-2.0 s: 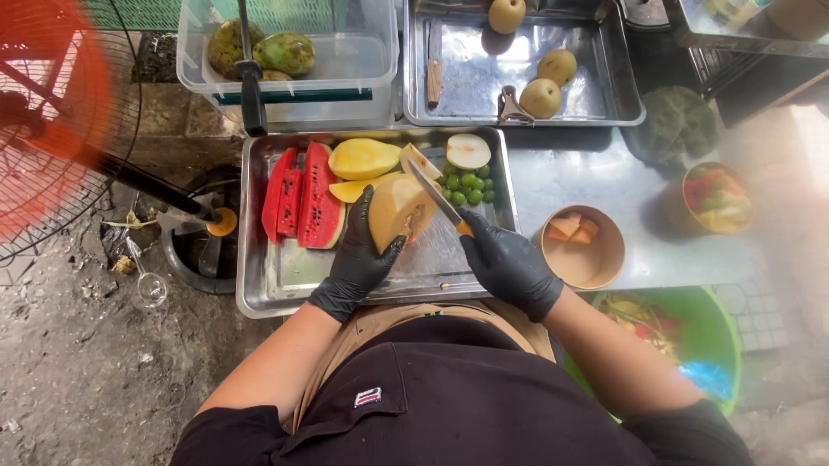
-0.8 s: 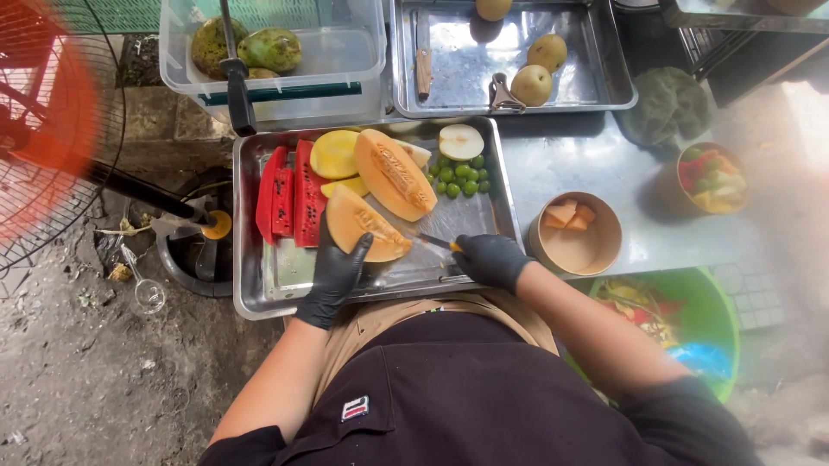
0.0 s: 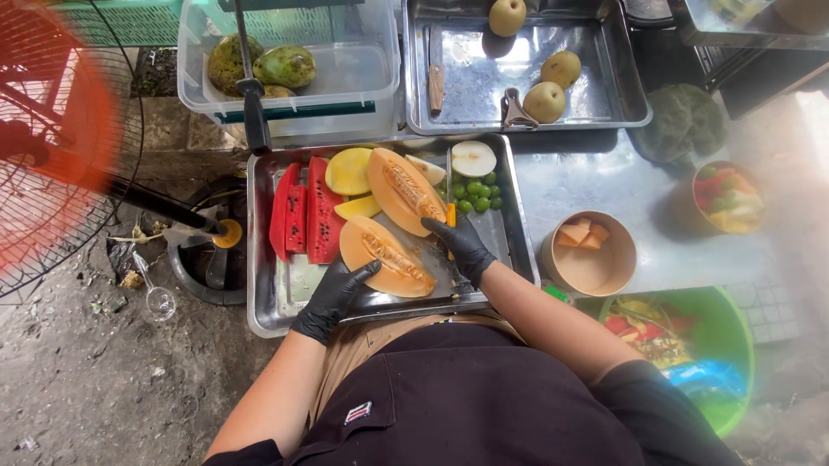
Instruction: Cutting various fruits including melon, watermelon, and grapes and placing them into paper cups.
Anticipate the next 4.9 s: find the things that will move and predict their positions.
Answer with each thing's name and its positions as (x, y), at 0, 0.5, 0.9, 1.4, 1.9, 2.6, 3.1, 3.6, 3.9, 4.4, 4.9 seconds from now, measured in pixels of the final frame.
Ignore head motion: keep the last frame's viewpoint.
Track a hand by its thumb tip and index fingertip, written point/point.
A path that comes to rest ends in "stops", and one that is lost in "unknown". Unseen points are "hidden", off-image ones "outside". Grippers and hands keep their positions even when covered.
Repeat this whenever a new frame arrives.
knife with orange handle: (449, 192) (459, 197) (452, 221) (515, 102) (457, 180) (472, 261) (484, 224) (477, 250) (458, 194) (450, 197) (465, 222)
cantaloupe wedge: (383, 258) (364, 247) (368, 257) (342, 237) (281, 223) (270, 251) (332, 229) (385, 198) (411, 219) (426, 236) (429, 240)
cantaloupe quarter with seeds: (405, 192) (401, 199) (401, 207) (476, 83) (471, 93) stops
left hand: (376, 265)/(373, 241) (343, 248)/(367, 236) (345, 255)/(365, 242) (314, 244)/(336, 224) (254, 235)/(280, 203) (232, 264)/(254, 230) (293, 232)/(319, 206) (348, 195)/(368, 172) (408, 223)/(394, 187) (427, 259)/(420, 206) (435, 268)/(420, 216)
right hand: (425, 221)/(427, 217) (444, 216)/(441, 218) (437, 231)/(439, 235) (493, 97)/(492, 102) (455, 205)/(455, 196) (493, 252)/(469, 255) (510, 238)/(501, 221) (488, 261)/(462, 240) (474, 195)/(459, 219) (469, 203)/(446, 220) (473, 246)/(461, 208)

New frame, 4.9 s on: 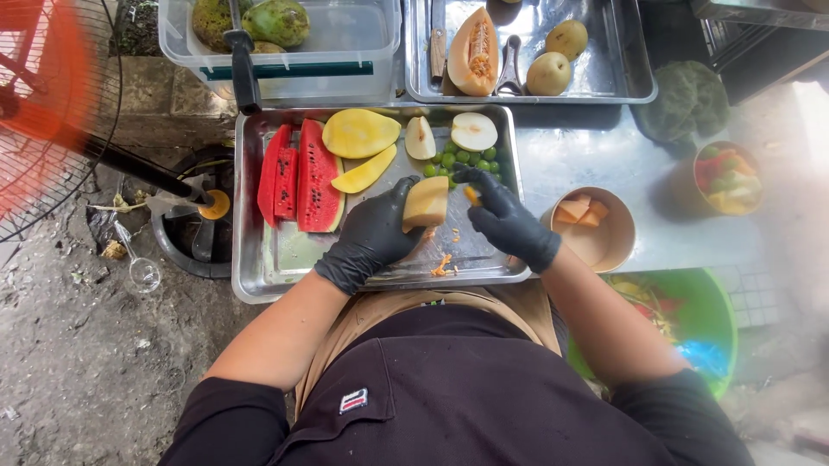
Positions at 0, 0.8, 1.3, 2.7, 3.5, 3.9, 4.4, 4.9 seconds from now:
knife with orange handle: (464, 186) (455, 198) (436, 215) (449, 227) (695, 321) (740, 344) (739, 346) (723, 353)
cantaloupe wedge: (426, 203) (428, 194) (414, 196) (346, 189) (688, 239) (730, 308) (721, 323) (701, 322)
left hand: (432, 232)/(418, 178) (419, 223)/(399, 201) (415, 224)/(387, 206) (341, 195)/(338, 178) (683, 203)/(699, 229) (734, 266)/(734, 293) (728, 289)/(726, 315) (722, 298)/(713, 324)
right hand: (472, 211)/(460, 172) (478, 223)/(493, 219) (440, 223)/(450, 221) (460, 242)/(465, 234) (697, 364)/(737, 332) (735, 392)/(787, 366) (726, 380)/(775, 360) (710, 373)/(758, 354)

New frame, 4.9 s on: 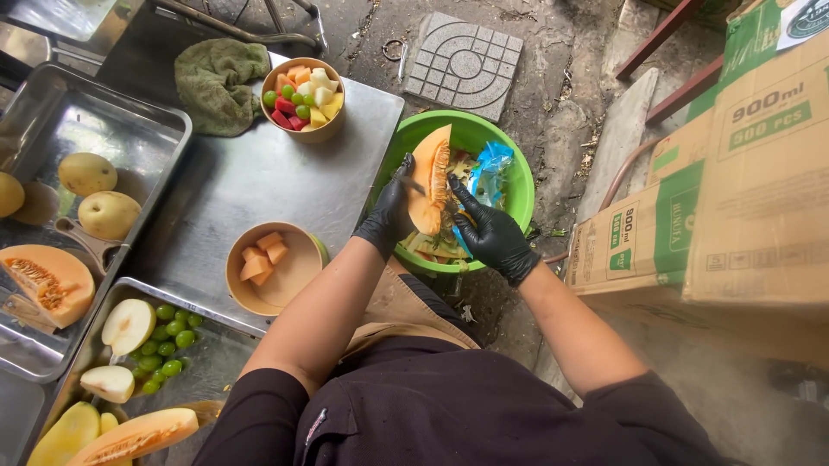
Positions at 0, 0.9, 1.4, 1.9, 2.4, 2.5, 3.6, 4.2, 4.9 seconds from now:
knife with orange handle: (443, 203) (435, 149) (460, 158) (468, 197) (507, 133) (508, 153) outside (255, 350) (386, 218)
cantaloupe wedge: (429, 179) (431, 182) (409, 173) (387, 161) (413, 171) (432, 180) outside (233, 190) (375, 162)
left hand: (410, 155)/(438, 165) (416, 158)/(444, 144) (386, 160)/(402, 159) (362, 157)/(376, 146) (394, 158)/(409, 161) (377, 149)/(407, 153) outside (134, 182)/(186, 143) (323, 133)/(368, 126)
right hand: (456, 222)/(453, 178) (455, 175)/(458, 138) (453, 178)/(475, 150) (458, 207)/(470, 186) (483, 165)/(480, 132) (487, 164)/(480, 150) outside (319, 228)/(290, 188) (416, 238)/(395, 195)

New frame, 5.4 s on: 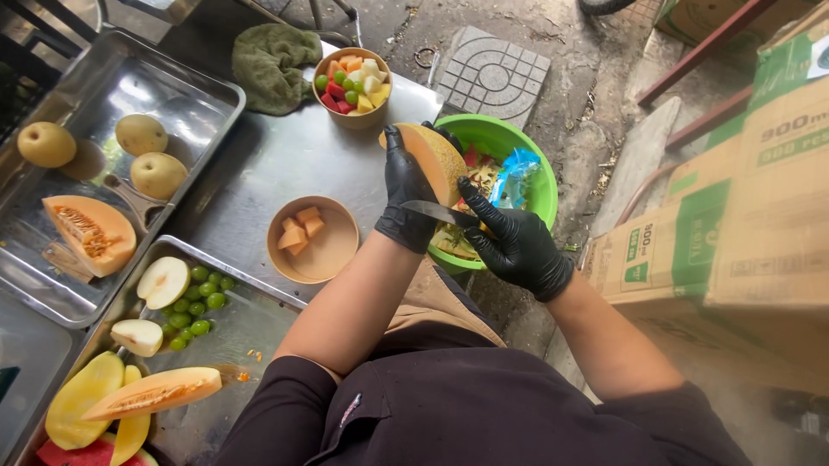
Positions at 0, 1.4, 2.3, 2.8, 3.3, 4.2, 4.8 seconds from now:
knife with orange handle: (447, 214) (440, 187) (447, 169) (468, 158) (468, 169) (496, 129) (444, 212)
cantaloupe wedge: (431, 160) (426, 162) (441, 171) (449, 172) (444, 179) (467, 183) (433, 161)
left hand: (387, 128)/(430, 124) (388, 121)/(426, 122) (428, 120)/(457, 112) (437, 129)/(472, 122) (432, 155)/(447, 143) (464, 155)/(476, 151) (413, 120)/(442, 129)
right hand: (470, 234)/(466, 184) (463, 216)/(456, 176) (470, 204)/(467, 154) (483, 183)/(476, 146) (472, 196)/(468, 155) (502, 150)/(495, 122) (462, 227)/(459, 185)

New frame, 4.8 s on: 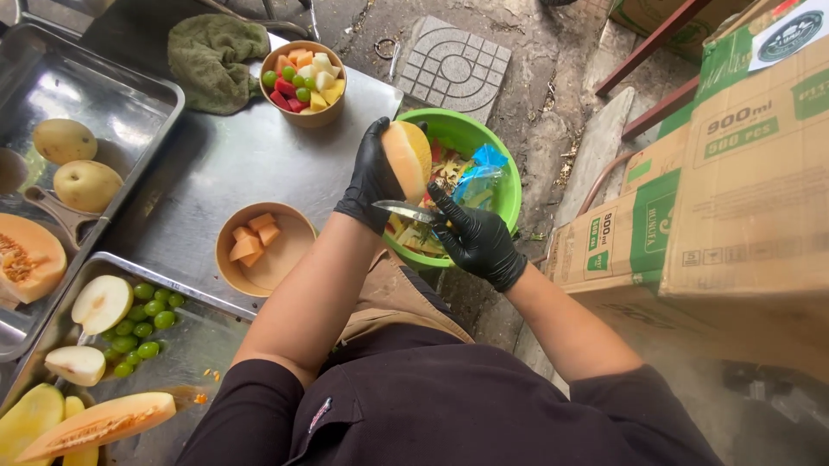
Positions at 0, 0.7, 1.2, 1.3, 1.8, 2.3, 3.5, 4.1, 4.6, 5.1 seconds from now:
knife with orange handle: (420, 214) (407, 200) (408, 194) (409, 186) (408, 172) (415, 165) (456, 113) (485, 100) (416, 170) (443, 122)
cantaloupe wedge: (408, 158) (408, 165) (408, 171) (409, 173) (410, 168) (414, 172) (432, 165) (416, 142) (412, 149) (427, 163)
left hand: (387, 115)/(417, 124) (382, 128)/(411, 134) (390, 127)/(411, 133) (392, 125)/(413, 132) (395, 125)/(418, 131) (397, 128)/(422, 133) (426, 131)/(442, 131) (416, 112)/(433, 121) (409, 129)/(426, 136) (422, 130)/(439, 138)
right hand: (438, 228)/(435, 186) (437, 217)/(428, 183) (436, 214)/(427, 175) (436, 207)/(427, 180) (440, 199)/(431, 163) (447, 195)/(441, 149) (474, 142)/(470, 108) (492, 131)/(497, 96) (443, 193)/(440, 153) (458, 150)/(459, 111)

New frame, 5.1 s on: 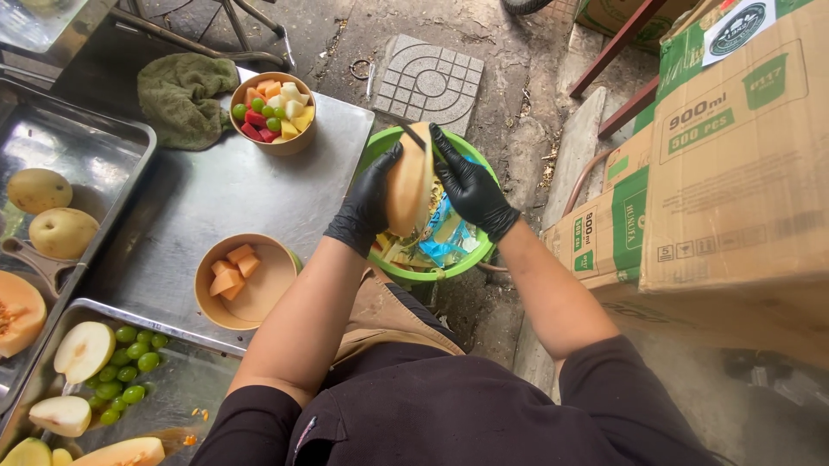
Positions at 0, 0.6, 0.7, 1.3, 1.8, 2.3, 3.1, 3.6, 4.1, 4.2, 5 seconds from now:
knife with orange handle: (420, 141) (451, 133) (449, 134) (415, 191) (425, 145) (434, 173) (431, 154) (417, 157) (429, 174) (429, 177) (319, 241)
cantaloupe wedge: (409, 181) (405, 181) (402, 178) (405, 186) (413, 188) (411, 190) (410, 192) (405, 206) (382, 185) (374, 185) (178, 301)
left hand: (401, 150)/(419, 156) (402, 155)/(421, 165) (399, 156)/(420, 165) (373, 196)/(395, 199) (361, 205)/(385, 208) (394, 164)/(419, 168) (379, 155)/(407, 157) (370, 160)/(399, 160) (358, 159)/(389, 154) (350, 164)/(380, 157) (174, 317)/(176, 261)
right hand: (437, 167)/(434, 130) (456, 156)/(460, 126) (459, 164)/(465, 129) (433, 208)/(426, 166) (451, 187)/(439, 155) (450, 195)/(444, 154) (453, 187)/(439, 155) (440, 184)/(431, 151) (438, 170)/(435, 170) (440, 169)/(442, 172) (327, 241)/(303, 201)

